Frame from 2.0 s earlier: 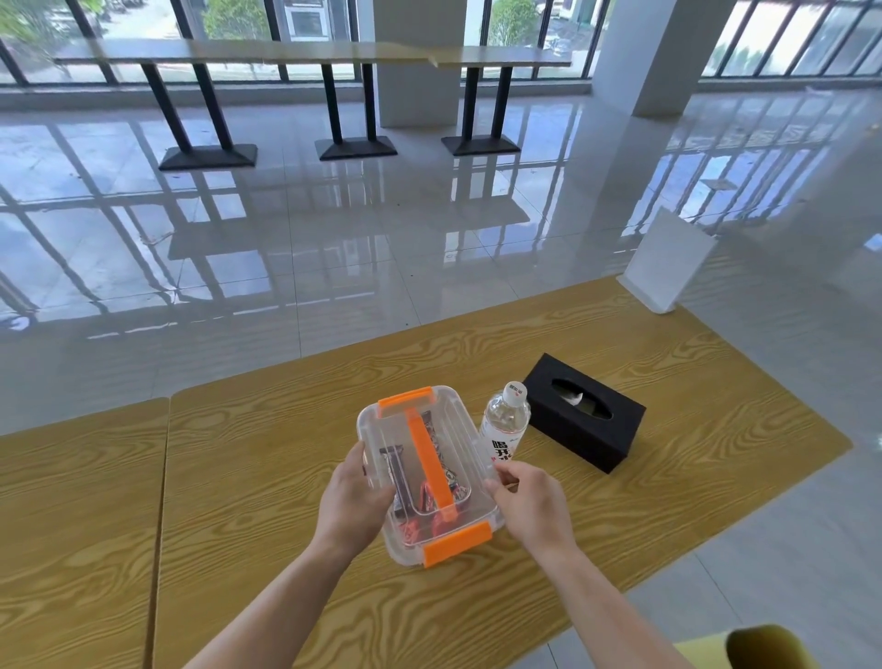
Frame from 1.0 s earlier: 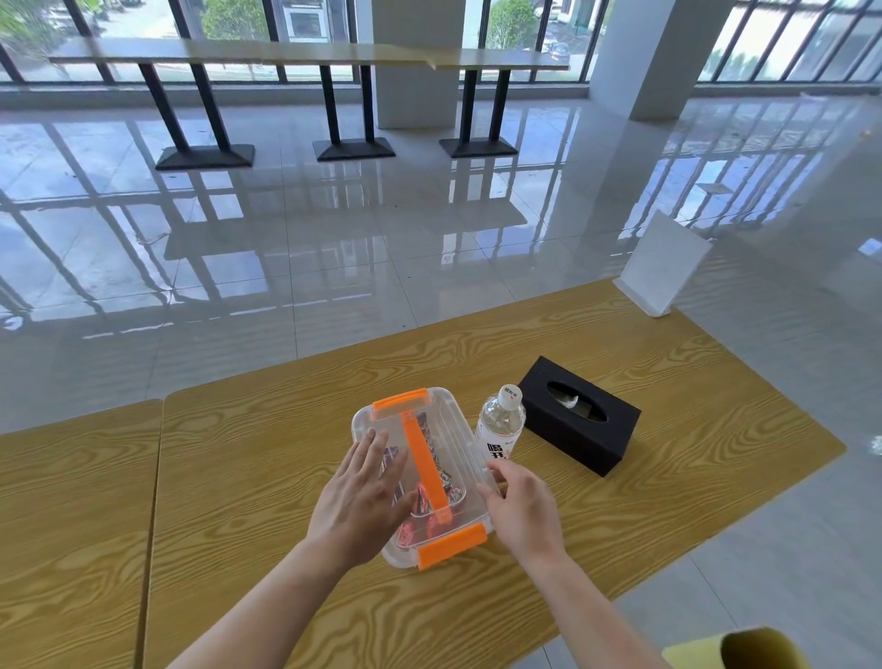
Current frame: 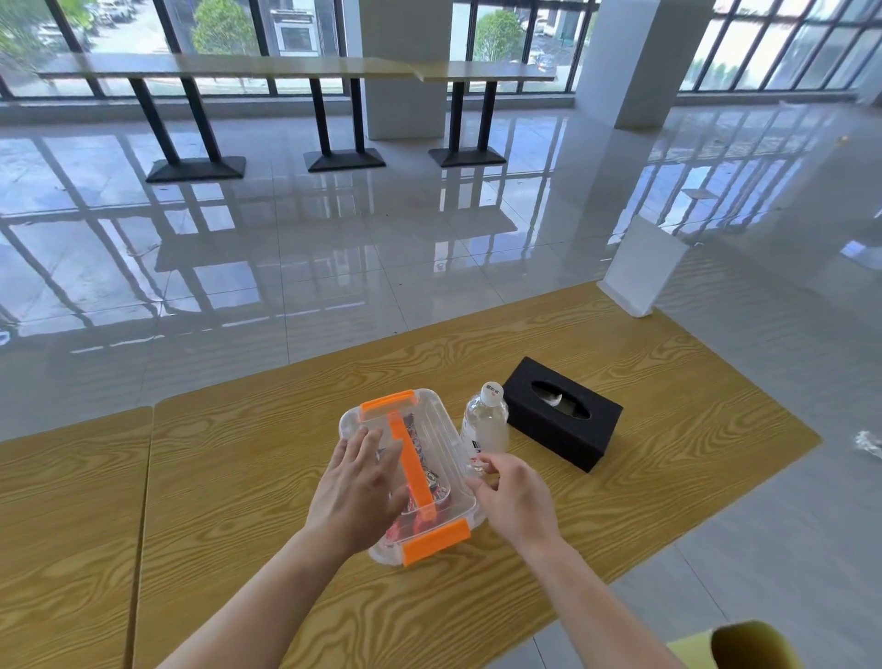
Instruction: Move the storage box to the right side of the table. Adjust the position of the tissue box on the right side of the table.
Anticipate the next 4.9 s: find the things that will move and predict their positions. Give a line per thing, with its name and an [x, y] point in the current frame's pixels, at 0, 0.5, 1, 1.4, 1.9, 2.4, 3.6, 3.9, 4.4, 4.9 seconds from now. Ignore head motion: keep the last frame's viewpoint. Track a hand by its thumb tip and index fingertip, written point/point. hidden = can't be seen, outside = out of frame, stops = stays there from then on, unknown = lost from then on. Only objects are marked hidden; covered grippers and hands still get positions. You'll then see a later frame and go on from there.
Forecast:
black tissue box: [561, 410] [561, 410] [561, 410] [561, 410] [561, 410] [561, 410] [584, 400] [597, 376] [607, 344] [607, 339]
left hand: [407, 482]/[400, 434] [442, 475]/[432, 421] [458, 492]/[454, 436] [500, 518]/[497, 464] [602, 492]/[585, 441] [579, 411]/[557, 384] [554, 376]/[533, 358] [569, 355]/[544, 339] [586, 331]/[557, 324] [583, 327]/[561, 327]
right hand: [467, 473]/[479, 448] [495, 465]/[501, 441] [528, 490]/[541, 447] [573, 522]/[587, 477] [667, 480]/[665, 442] [630, 423]/[630, 398] [603, 396]/[613, 387] [616, 370]/[622, 357] [621, 334]/[619, 321] [624, 328]/[629, 309]

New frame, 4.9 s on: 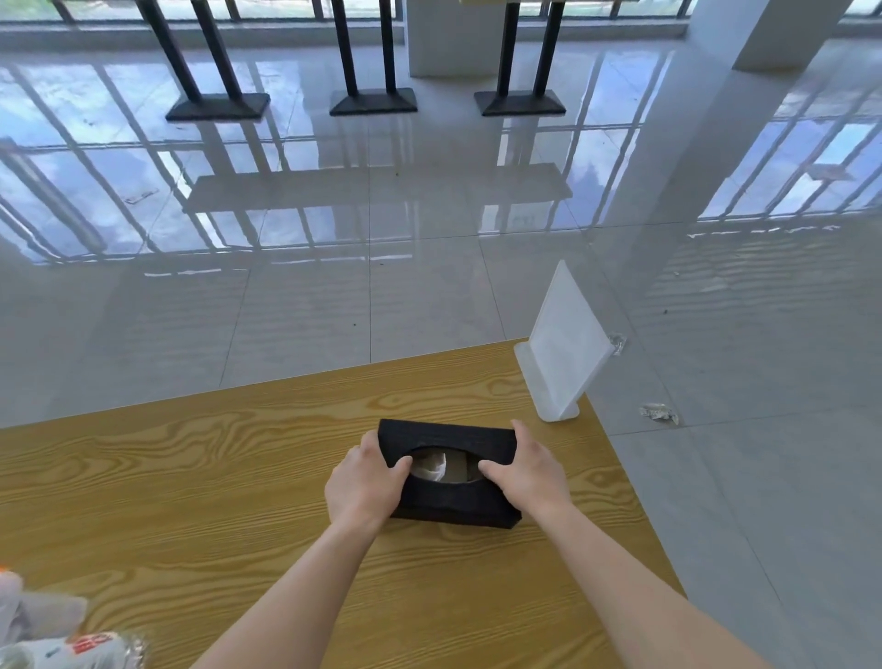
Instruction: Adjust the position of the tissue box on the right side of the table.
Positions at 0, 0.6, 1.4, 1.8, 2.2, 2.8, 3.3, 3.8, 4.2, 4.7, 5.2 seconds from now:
black tissue box: [448, 470] [455, 430] [454, 417] [456, 411] [456, 407] [455, 400] [455, 394] stops
left hand: [404, 449]/[378, 439] [417, 411]/[391, 402] [432, 459]/[392, 378] [430, 449]/[424, 393] [435, 445]/[422, 385] [440, 436]/[419, 381] [439, 429]/[418, 378] [443, 429]/[419, 373] [437, 427]/[408, 374] stops
right hand: [480, 458]/[516, 416] [488, 417]/[522, 384] [483, 460]/[500, 407] [490, 449]/[496, 395] [497, 440]/[496, 394] [504, 429]/[498, 385] [502, 420]/[496, 378] [503, 422]/[507, 379] [523, 435]/[536, 413] [517, 412]/[532, 388] [517, 407]/[531, 386]

